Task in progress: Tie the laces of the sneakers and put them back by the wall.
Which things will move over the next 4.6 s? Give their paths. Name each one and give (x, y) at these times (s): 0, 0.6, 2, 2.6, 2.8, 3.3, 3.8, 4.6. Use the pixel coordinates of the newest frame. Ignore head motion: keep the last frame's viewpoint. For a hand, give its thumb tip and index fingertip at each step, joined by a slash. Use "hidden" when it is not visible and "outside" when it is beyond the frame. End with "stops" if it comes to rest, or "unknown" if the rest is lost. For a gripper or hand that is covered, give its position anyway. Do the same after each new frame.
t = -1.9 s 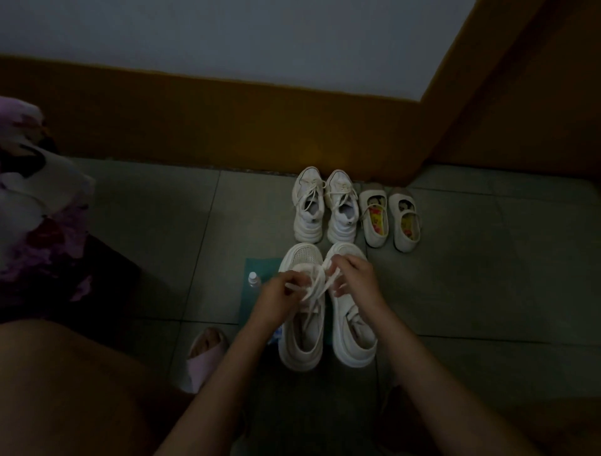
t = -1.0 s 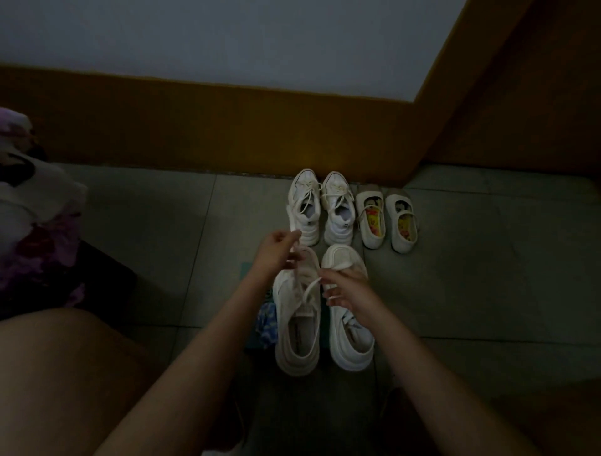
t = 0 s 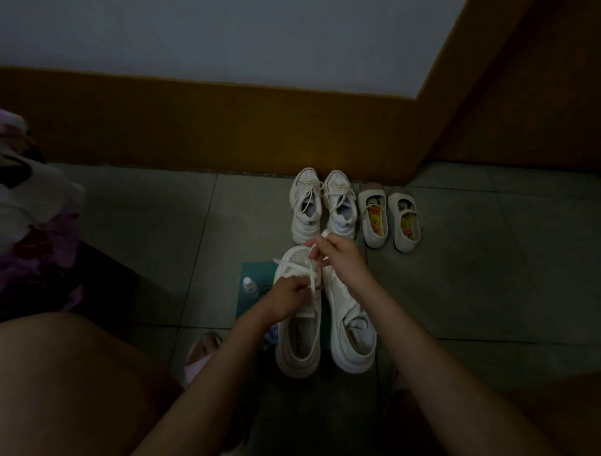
left hand: (313, 287)/(318, 291) (302, 277)/(309, 288) (304, 289)/(307, 280) (304, 292)/(305, 283) (304, 294)/(306, 285) (289, 282)/(291, 285) (301, 295)/(299, 292) (295, 285)/(289, 304)
right hand: (318, 238)/(307, 245) (313, 279)/(322, 287) (308, 288)/(305, 286) (363, 261)/(348, 256) (336, 281)/(321, 273) (319, 293)/(323, 297) (317, 301)/(324, 302) (327, 302)/(330, 304)

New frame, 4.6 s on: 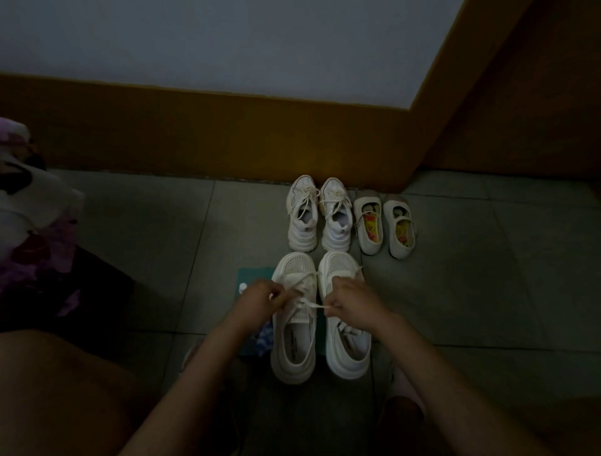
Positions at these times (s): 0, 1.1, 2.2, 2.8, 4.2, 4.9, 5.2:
left hand: (290, 291)/(284, 310) (307, 287)/(312, 286) (298, 286)/(305, 283) (295, 294)/(295, 287) (276, 298)/(278, 299) (271, 300)/(272, 302) (266, 300)/(268, 304)
right hand: (322, 308)/(325, 310) (291, 282)/(295, 281) (300, 296)/(307, 299) (299, 293)/(300, 299) (323, 302)/(329, 311) (330, 299)/(337, 307) (331, 298)/(334, 309)

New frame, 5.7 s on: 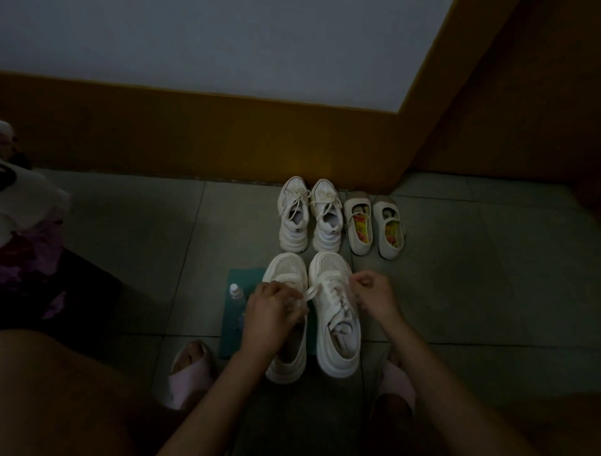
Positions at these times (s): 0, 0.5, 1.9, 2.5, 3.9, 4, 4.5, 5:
left hand: (304, 305)/(301, 296) (291, 309)/(296, 308) (330, 282)/(338, 298) (325, 284)/(333, 295) (338, 287)/(339, 289) (336, 289)/(339, 284) stops
right hand: (350, 282)/(350, 283) (348, 299)/(353, 308) (364, 287)/(359, 284) (345, 318)/(342, 310) (355, 287)/(348, 285) (354, 291)/(344, 284) (352, 284)/(351, 280) (342, 297)/(339, 288)

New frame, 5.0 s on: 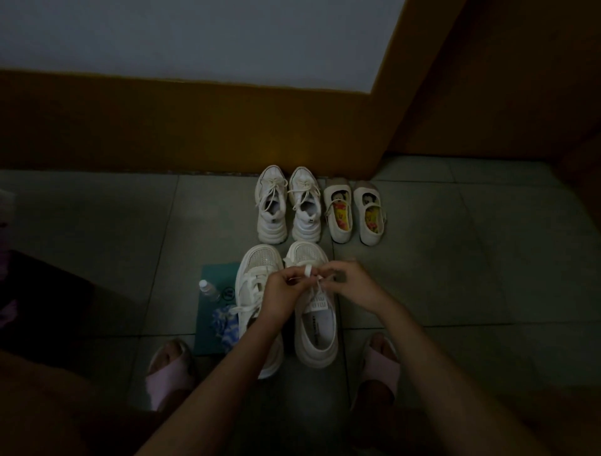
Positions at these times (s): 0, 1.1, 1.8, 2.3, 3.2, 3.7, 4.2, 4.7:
left hand: (313, 281)/(315, 272) (296, 305)/(289, 310) (316, 269)/(321, 284) (331, 278)/(336, 281) (315, 266)/(320, 280) (319, 283)/(318, 277) (315, 282)/(316, 280) (316, 283)/(314, 275)
right hand: (316, 287)/(313, 278) (341, 286)/(344, 291) (318, 277)/(323, 278) (315, 265)/(316, 267) (326, 266)/(329, 269) (325, 288)/(321, 282) (319, 280)/(320, 286) (324, 283)/(318, 274)

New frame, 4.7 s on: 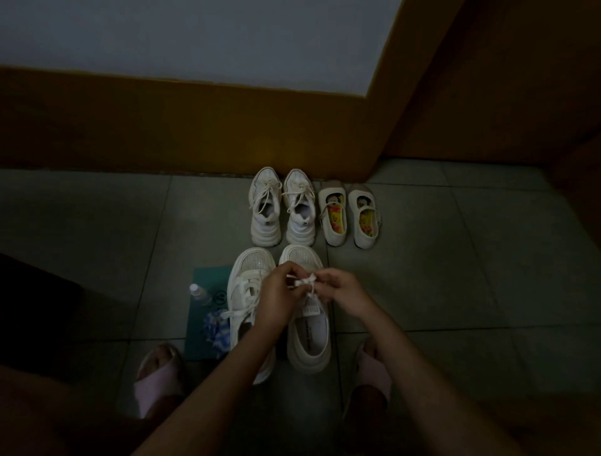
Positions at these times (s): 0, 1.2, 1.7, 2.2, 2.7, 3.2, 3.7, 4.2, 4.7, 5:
cream mesh-toe sneaker: (250, 312) (250, 312) (250, 312) (250, 312) (250, 312) (250, 313) (252, 313) (257, 306) (199, 207) (164, 196)
cream mesh-toe sneaker: (305, 309) (305, 311) (305, 312) (305, 313) (304, 313) (303, 311) (301, 308) (306, 303) (272, 224) (222, 193)
left hand: (309, 288)/(307, 280) (286, 283)/(292, 292) (279, 285)/(286, 286) (277, 287)/(284, 292) (276, 290)/(282, 294) (274, 299)/(232, 283) (270, 296)/(225, 285) (252, 288)/(233, 280) (183, 187)/(178, 194) (156, 176)/(147, 186)
right hand: (317, 287)/(312, 278) (335, 298)/(338, 301) (332, 298)/(337, 309) (337, 298)/(341, 304) (337, 301)/(340, 306) (280, 293)/(312, 280) (291, 300)/(323, 280) (314, 291)/(314, 294) (288, 210)/(286, 221) (234, 176)/(237, 185)

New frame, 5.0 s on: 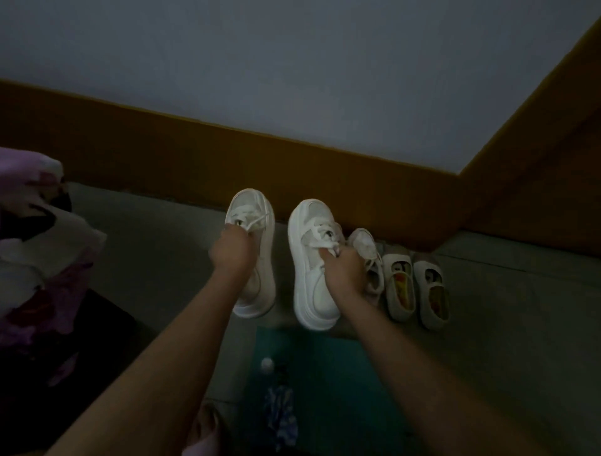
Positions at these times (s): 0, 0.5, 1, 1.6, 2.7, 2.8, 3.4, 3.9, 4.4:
cream mesh-toe sneaker: (316, 264) (284, 260) (289, 264) (288, 257) (290, 256) stops
left hand: (247, 231)/(233, 238) (241, 241)/(227, 236) (251, 243)/(244, 241) (263, 224)/(252, 234) (269, 253)/(253, 242) (260, 259)/(247, 250) (247, 262)/(249, 251) (297, 251)/(298, 238) (319, 297)/(328, 288)
right hand: (326, 245)/(326, 253) (288, 244)/(293, 249) (291, 251)/(298, 250) (281, 240)/(304, 235) (283, 252)/(305, 245) (289, 263)/(298, 259) (295, 274)/(297, 275) (336, 286)/(335, 278) (369, 298)/(372, 289)

